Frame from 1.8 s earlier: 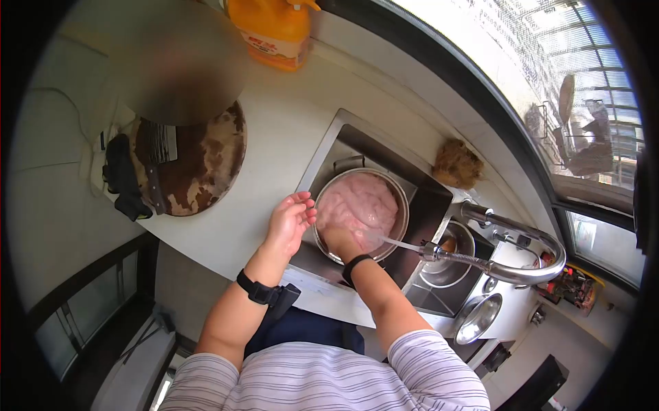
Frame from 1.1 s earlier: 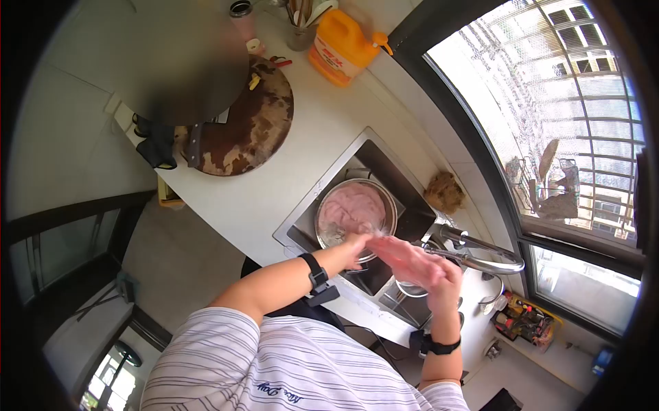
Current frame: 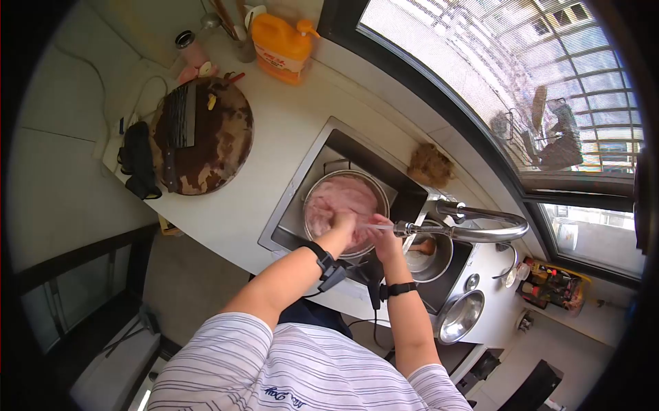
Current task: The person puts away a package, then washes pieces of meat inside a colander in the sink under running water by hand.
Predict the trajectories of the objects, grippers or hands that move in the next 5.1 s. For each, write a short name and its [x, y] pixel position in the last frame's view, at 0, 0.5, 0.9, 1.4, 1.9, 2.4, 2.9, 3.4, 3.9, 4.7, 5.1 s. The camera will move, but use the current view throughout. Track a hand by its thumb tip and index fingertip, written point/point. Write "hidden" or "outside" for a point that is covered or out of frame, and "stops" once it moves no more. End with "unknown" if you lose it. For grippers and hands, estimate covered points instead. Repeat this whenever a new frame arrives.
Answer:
long pink piece of raw meat: [355, 221] [335, 207] stops
brown dishcloth: [430, 164] [430, 164] [430, 164] [430, 164] [430, 164] [430, 164] [430, 164] [431, 173] [380, 269] [430, 243] [430, 243]
left hand: [356, 214]/[358, 208] [382, 205]/[387, 208] [382, 209]/[381, 208] [365, 219]/[370, 221] [374, 216]/[379, 216] [415, 217]/[414, 217] [393, 215]/[397, 219] [381, 227]/[385, 222] [387, 225]/[395, 220] [395, 215]/[401, 219] [375, 216]/[372, 214]
right hand: [378, 222]/[375, 217] [395, 208]/[378, 204] [386, 214]/[374, 210] [371, 224]/[368, 223] [472, 217]/[487, 210] [434, 250]/[440, 235] [436, 235]/[444, 225] [425, 178]/[435, 166] [386, 280]/[386, 269] [408, 221]/[393, 215] [376, 214]/[368, 215]

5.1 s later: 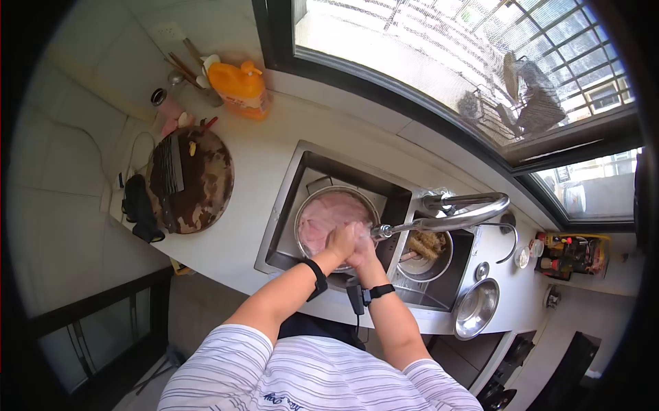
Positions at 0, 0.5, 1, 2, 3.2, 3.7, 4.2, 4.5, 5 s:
long pink piece of raw meat: [324, 221] [338, 236] [334, 239] [359, 222] [351, 237] [356, 224] [365, 227] [360, 238] [338, 223]
left hand: [358, 225]/[355, 224] [319, 220]/[322, 217] [329, 231]/[324, 227] [318, 222]/[317, 220] [338, 213]/[340, 212] [349, 235]/[348, 230] [350, 214]/[355, 213] [343, 236]/[346, 236] [302, 222]/[301, 218]
right hand: [357, 223]/[350, 225] [395, 209]/[384, 209] [352, 229]/[352, 225] [370, 226]/[371, 219] [369, 262]/[369, 258] [351, 216]/[346, 215] [354, 216]/[342, 212] [363, 227]/[361, 225] [320, 203]/[322, 197]

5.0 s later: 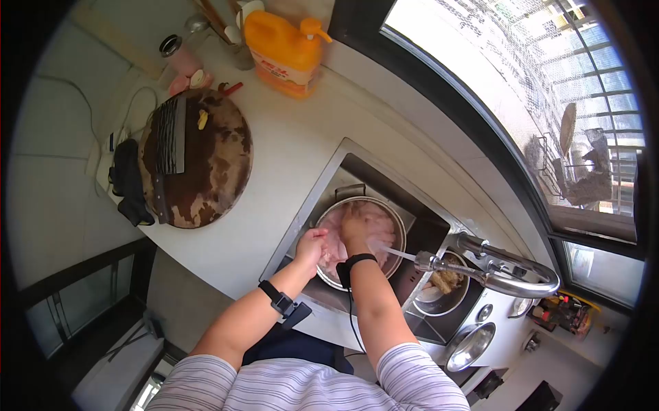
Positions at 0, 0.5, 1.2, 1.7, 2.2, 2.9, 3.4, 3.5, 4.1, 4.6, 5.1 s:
long pink piece of raw meat: [355, 231] [376, 255] [460, 366] [470, 392] [374, 267] [381, 275] [408, 285] [412, 289] [384, 276] [379, 254] [374, 253]
left hand: [325, 237]/[326, 231] [366, 256]/[373, 231] [436, 370]/[447, 357] [449, 401]/[454, 388] [397, 241]/[400, 249] [378, 242]/[387, 249] [344, 221]/[345, 221] [345, 221]/[347, 221] [362, 251]/[368, 234] [384, 242]/[384, 239] [371, 257]/[367, 256]
right hand: [345, 211]/[348, 204] [369, 269]/[373, 257] [457, 380]/[475, 371] [466, 408]/[483, 395] [379, 252]/[382, 247] [381, 300]/[387, 296] [447, 348]/[455, 343] [454, 357]/[472, 334] [397, 306]/[405, 297] [385, 239]/[382, 227] [391, 250]/[382, 247]

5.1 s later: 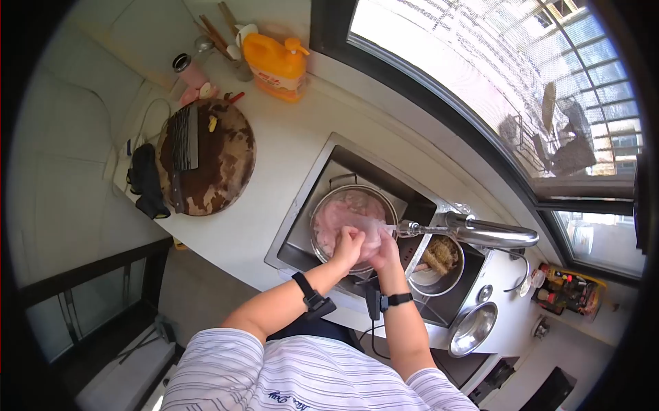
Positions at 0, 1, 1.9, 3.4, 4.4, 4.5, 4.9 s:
long pink piece of raw meat: [364, 230] [403, 266] [371, 250] [324, 230] [364, 233] [365, 234] [375, 246]
empty stainless steel bowl: [473, 329] [473, 329] [473, 329] [315, 147] [318, 140] stops
left hand: [362, 233]/[359, 234] [347, 214]/[353, 213] [356, 216]/[359, 220] [331, 235]/[336, 233] [350, 224]/[352, 220] [355, 226]/[360, 229] [370, 221]/[378, 223]
right hand: [380, 227]/[372, 225] [449, 264]/[430, 243] [386, 268]/[388, 250] [329, 184]/[327, 186] [401, 219]/[392, 216] [395, 218]/[387, 215] [380, 244]/[373, 241]

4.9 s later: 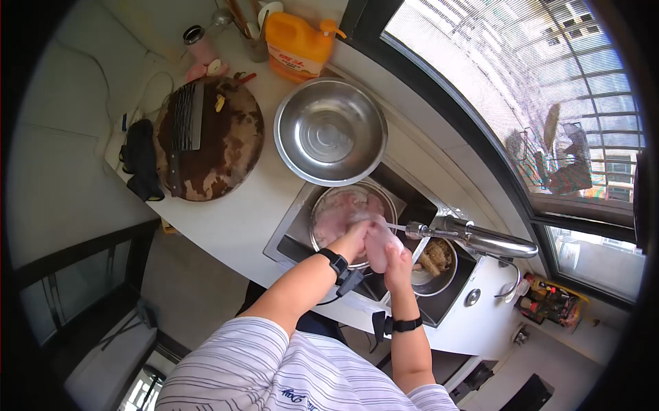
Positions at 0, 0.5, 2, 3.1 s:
long pink piece of raw meat: [379, 245] [389, 259] [376, 226] [389, 258]
left hand: [374, 219]/[380, 221] [346, 193]/[348, 196] [372, 219]/[374, 216] [345, 209]/[347, 204]
right hand: [389, 244]/[381, 240] [422, 267]/[411, 257] [379, 234]/[376, 227] [425, 286]/[426, 283]

